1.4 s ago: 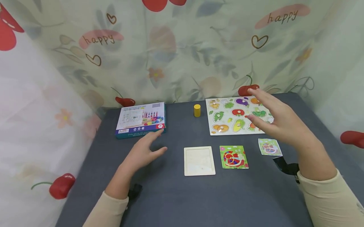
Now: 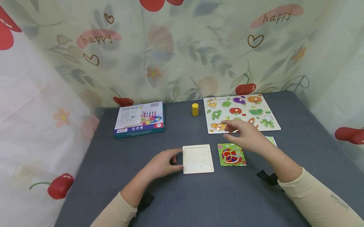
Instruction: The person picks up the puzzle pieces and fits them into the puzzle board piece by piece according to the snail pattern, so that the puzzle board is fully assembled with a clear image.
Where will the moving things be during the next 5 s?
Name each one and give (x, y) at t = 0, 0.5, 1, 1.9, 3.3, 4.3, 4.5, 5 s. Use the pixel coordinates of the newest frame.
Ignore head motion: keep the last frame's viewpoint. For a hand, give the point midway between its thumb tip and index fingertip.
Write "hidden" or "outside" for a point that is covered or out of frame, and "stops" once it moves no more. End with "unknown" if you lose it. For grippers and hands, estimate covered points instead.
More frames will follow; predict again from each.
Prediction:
green corner jigsaw piece with pink flower: (222, 148) (222, 148) (222, 148) (221, 146) (216, 132) (194, 134) (192, 136) (187, 143)
right hand: (221, 129) (220, 139) (220, 146) (220, 147) (216, 132) (196, 134) (193, 136) (188, 142)

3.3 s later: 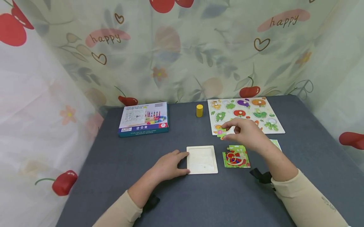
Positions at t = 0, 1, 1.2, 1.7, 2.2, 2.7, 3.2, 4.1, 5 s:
green corner jigsaw piece with pink flower: (222, 133) (200, 134) (198, 136) (192, 143) (192, 147) (193, 151) stops
right hand: (221, 133) (202, 135) (198, 136) (193, 142) (192, 146) (193, 149) (194, 150) (192, 153) (195, 145)

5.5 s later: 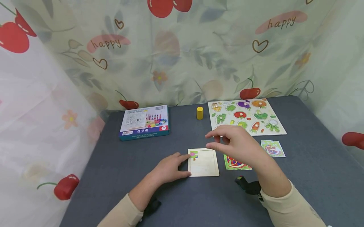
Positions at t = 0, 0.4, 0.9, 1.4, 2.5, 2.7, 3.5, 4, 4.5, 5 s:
green edge jigsaw piece with red patch: (234, 150) (234, 150) (234, 150) (234, 150) (234, 150) (234, 150) (234, 150) (233, 148) (234, 141) (230, 133)
right hand: (206, 142) (219, 136) (235, 129) (238, 136) (232, 150) (233, 150) (233, 150) (232, 149) (233, 142) (230, 135)

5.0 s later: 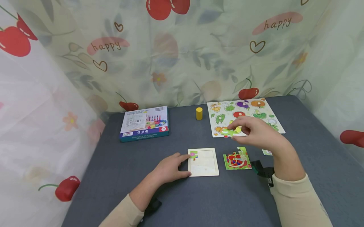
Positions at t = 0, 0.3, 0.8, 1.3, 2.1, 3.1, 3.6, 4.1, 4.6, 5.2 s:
green edge jigsaw piece with red patch: (229, 132) (220, 132) (207, 135) (200, 143) (201, 152) stops
right hand: (229, 134) (221, 133) (208, 137) (200, 144) (200, 151) (201, 154) (201, 155) (201, 155) (200, 151) (204, 143)

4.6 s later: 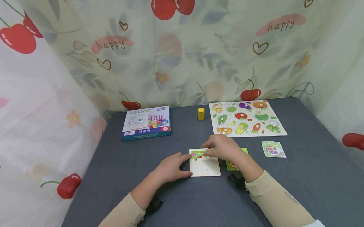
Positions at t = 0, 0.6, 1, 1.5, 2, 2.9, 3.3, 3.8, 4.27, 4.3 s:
right hand: (202, 151) (206, 143) (210, 137) (223, 136) (238, 137) (242, 148) stops

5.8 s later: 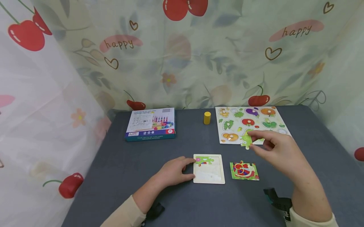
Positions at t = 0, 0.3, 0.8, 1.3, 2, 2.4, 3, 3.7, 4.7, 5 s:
green corner jigsaw piece with pale spots: (247, 141) (237, 142) (227, 144) (220, 149) (217, 155) (217, 158) stops
right hand: (246, 141) (237, 143) (227, 144) (221, 148) (217, 154) (217, 156) (216, 158) (215, 159) (208, 158) (210, 158)

